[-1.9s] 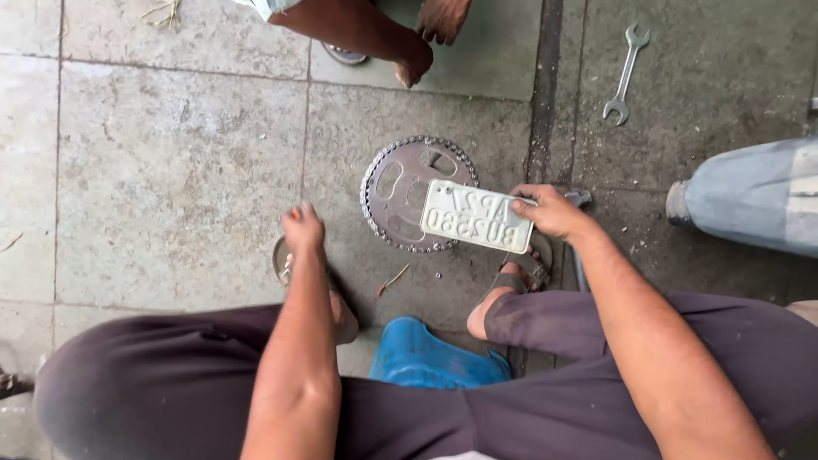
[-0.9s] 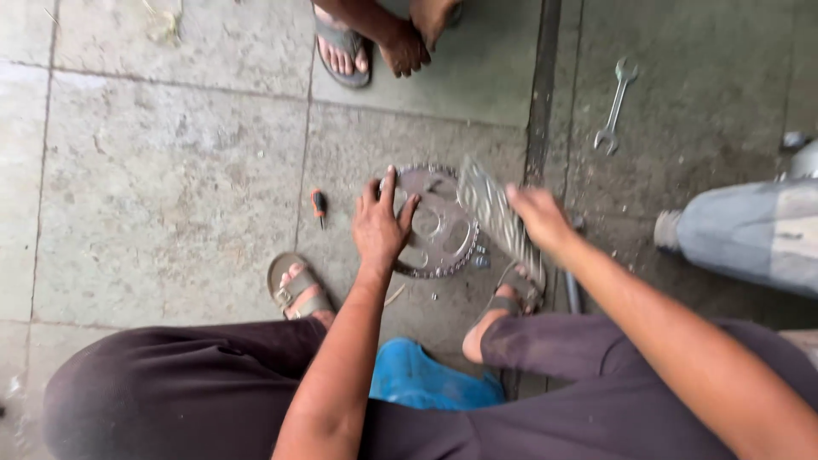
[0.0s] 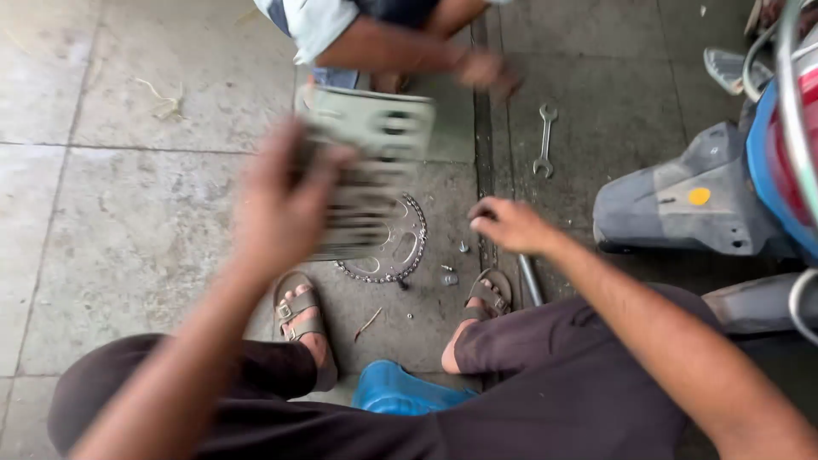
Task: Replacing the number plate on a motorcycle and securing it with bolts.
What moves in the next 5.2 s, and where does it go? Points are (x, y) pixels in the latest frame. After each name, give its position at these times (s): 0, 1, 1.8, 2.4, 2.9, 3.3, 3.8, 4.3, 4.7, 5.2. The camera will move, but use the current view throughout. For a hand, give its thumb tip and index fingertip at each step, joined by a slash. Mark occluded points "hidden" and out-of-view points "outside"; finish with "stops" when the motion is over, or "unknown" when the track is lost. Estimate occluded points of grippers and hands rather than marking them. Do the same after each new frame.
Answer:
white number plate: (362, 169) (321, 155) (337, 190) (344, 227) (365, 190) (376, 192) (382, 196) (383, 194) (375, 185) (383, 190)
silver bolt with washer: (464, 247) (464, 247) (460, 235) (396, 190) (390, 199) (395, 203) (400, 207) (392, 200) (391, 198) (393, 205)
left hand: (340, 151)/(336, 147) (310, 153)/(301, 141) (353, 167)/(342, 162) (370, 196)/(355, 199) (362, 211)/(362, 200) (371, 218)/(367, 206) (376, 227)/(367, 218) (380, 226)/(372, 209) (375, 229)/(370, 200) (380, 232)/(377, 199)
right hand: (472, 228)/(472, 222) (477, 265)/(481, 258) (455, 239)/(459, 232) (401, 199)/(400, 187) (391, 212)/(398, 198) (399, 213)/(402, 198) (400, 212)/(407, 192) (395, 214)/(404, 192) (391, 198)/(401, 196) (390, 208)/(407, 200)

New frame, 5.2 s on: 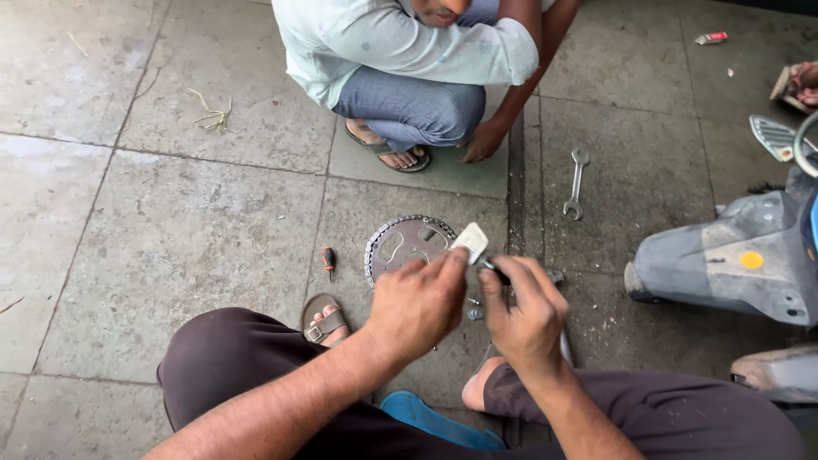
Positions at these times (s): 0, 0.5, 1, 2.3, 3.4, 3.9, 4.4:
white number plate: (468, 243) (478, 274) (473, 299) (426, 254) (414, 273) stops
silver bolt with washer: (486, 263) (488, 270) (489, 282) (468, 214) (446, 246) stops
silver bolt: (473, 302) (473, 302) hidden hidden (478, 336) (478, 325) (475, 318)
left hand: (458, 283)/(459, 250) (466, 291)/(459, 280) (467, 301)/(461, 291) (405, 258)/(393, 248) (479, 343)/(470, 347) (468, 322)/(464, 337) (463, 316)/(460, 335)
right hand: (485, 267)/(497, 257) (490, 281)/(507, 235) (493, 285)/(487, 264) (469, 305)/(475, 295) (483, 325)/(483, 338) (489, 323)/(488, 327) (485, 313)/(474, 291)

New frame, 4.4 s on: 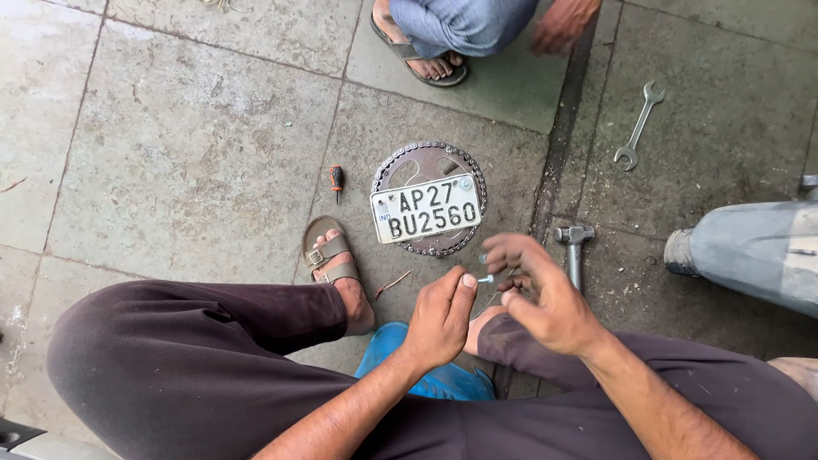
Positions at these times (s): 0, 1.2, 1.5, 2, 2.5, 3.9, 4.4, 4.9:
white number plate: (426, 208) (426, 208) (426, 208) (426, 208) (426, 208) (437, 215) (608, 275) (586, 316)
silver bolt with washer: (465, 184) (465, 184) (465, 184) (465, 184) (465, 184) (465, 184) (719, 213) (691, 261)
silver bolt: (484, 280) (472, 281) (480, 276) (496, 265) (491, 271) (511, 205) (758, 258) (776, 324)
flat metal washer: (484, 259) (484, 259) (495, 253) (507, 264) (495, 274) (512, 205) (610, 246) (780, 317)
left hand: (470, 277)/(464, 295) (477, 284)/(469, 279) (460, 284)/(449, 287) (488, 269)/(487, 270) (488, 279)/(489, 263) (388, 225)/(380, 218) (473, 298)/(461, 278) (459, 333)/(460, 297)
right hand: (497, 289)/(489, 255) (494, 262)/(496, 248) (493, 262)/(500, 254) (513, 259)/(510, 255) (503, 274)/(501, 260) (513, 205)/(514, 200) (732, 253)/(729, 231) (756, 284)/(743, 253)

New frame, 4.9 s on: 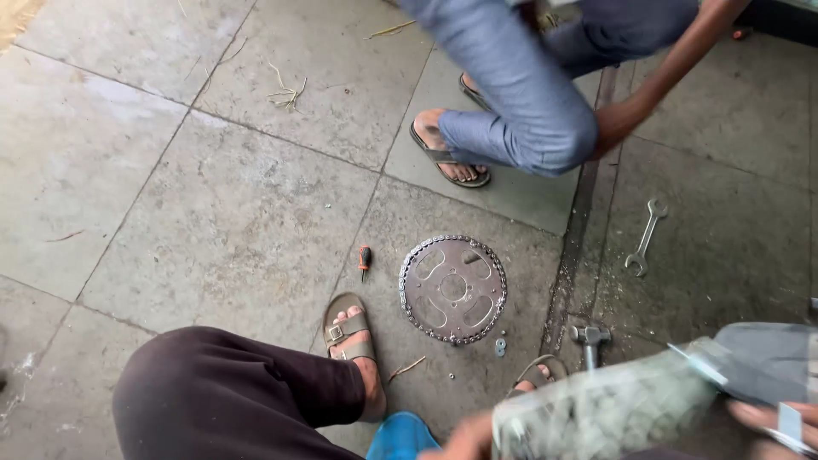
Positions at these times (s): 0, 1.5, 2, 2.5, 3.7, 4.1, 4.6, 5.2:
white number plate: (607, 406) (499, 389) (496, 456) (457, 375) (377, 295) (558, 328) (807, 423) outside
sprocket-top metal stand: (452, 289) (452, 289) (452, 289) (452, 289) (477, 167) stops
silver bolt with washer: (700, 362) (535, 346) (541, 355) (547, 365) (448, 355) (612, 396) outside (803, 429)
silver bolt: (786, 432) (483, 428) (486, 459) (374, 353) (291, 232) hidden hidden hidden
flat metal washer: (789, 425) (488, 436) (487, 457) (372, 350) (283, 238) hidden hidden hidden
left hand: (486, 413)/(488, 377) outside/(461, 418) outside/(481, 459) (378, 354)/(391, 364) (266, 230)/(304, 236) (527, 242)/(512, 252) outside outside
right hand: (763, 390)/(747, 359) (496, 437)/(530, 390) outside/(509, 451) outside (442, 216)/(457, 159) (668, 357)/(620, 327) outside outside

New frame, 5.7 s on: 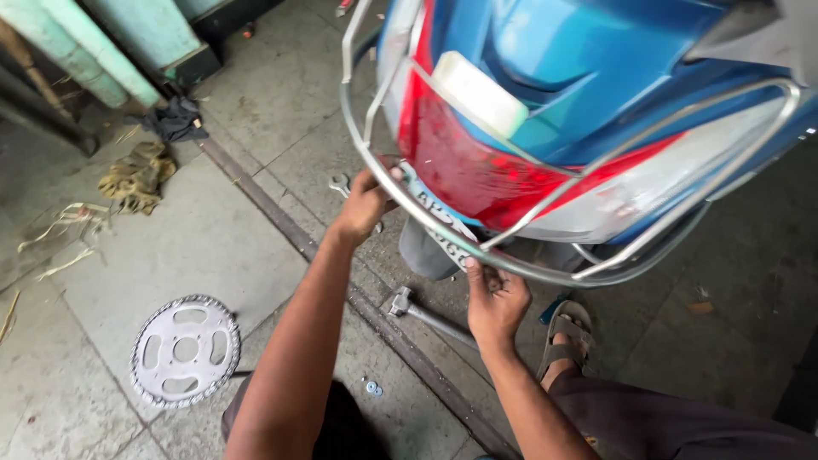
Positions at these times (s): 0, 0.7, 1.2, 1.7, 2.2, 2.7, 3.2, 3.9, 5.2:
white number plate: (438, 220) (443, 225) (452, 226) (447, 235) (457, 229) (468, 236) (467, 228) (465, 223) (470, 245)
silver bolt with washer: (490, 257) (494, 247) (497, 233) (494, 235) (497, 237) (499, 239) (500, 236) hidden hidden
left hand: (397, 175)/(401, 169) (408, 176)/(409, 177) (413, 169)/(412, 170) (406, 176)/(408, 174) (414, 175)/(406, 170) (491, 242)/(427, 178) (484, 234)/(423, 173) (486, 240)/(413, 168) (474, 238)/(445, 216)
right hand: (472, 262)/(482, 250) (484, 253)/(502, 247) (489, 241)/(499, 235) (483, 243)/(503, 248) (497, 263)/(508, 244) (502, 250)/(508, 245) (404, 364)/(401, 360) (372, 440)/(367, 440) (492, 273)/(490, 271)

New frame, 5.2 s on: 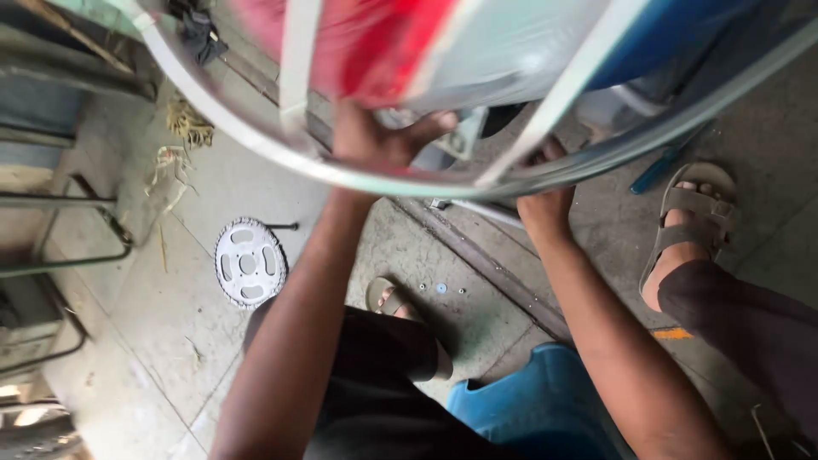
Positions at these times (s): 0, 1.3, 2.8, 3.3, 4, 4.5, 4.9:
silver bolt with washer: hidden hidden hidden hidden (486, 114) (485, 104) (484, 96)
left hand: (452, 121)/(414, 95) (379, 158)/(373, 132) (422, 134)/(428, 105) (426, 133)/(424, 105) (475, 117)/(451, 75) (462, 131)/(513, 78) (475, 124)/(521, 78)
right hand: (519, 157)/(518, 153) (506, 123)/(506, 134) (514, 138)/(511, 110) (521, 138)/(510, 106) (491, 131)/(499, 105) (490, 128)/(510, 92) (489, 141)/(527, 99)

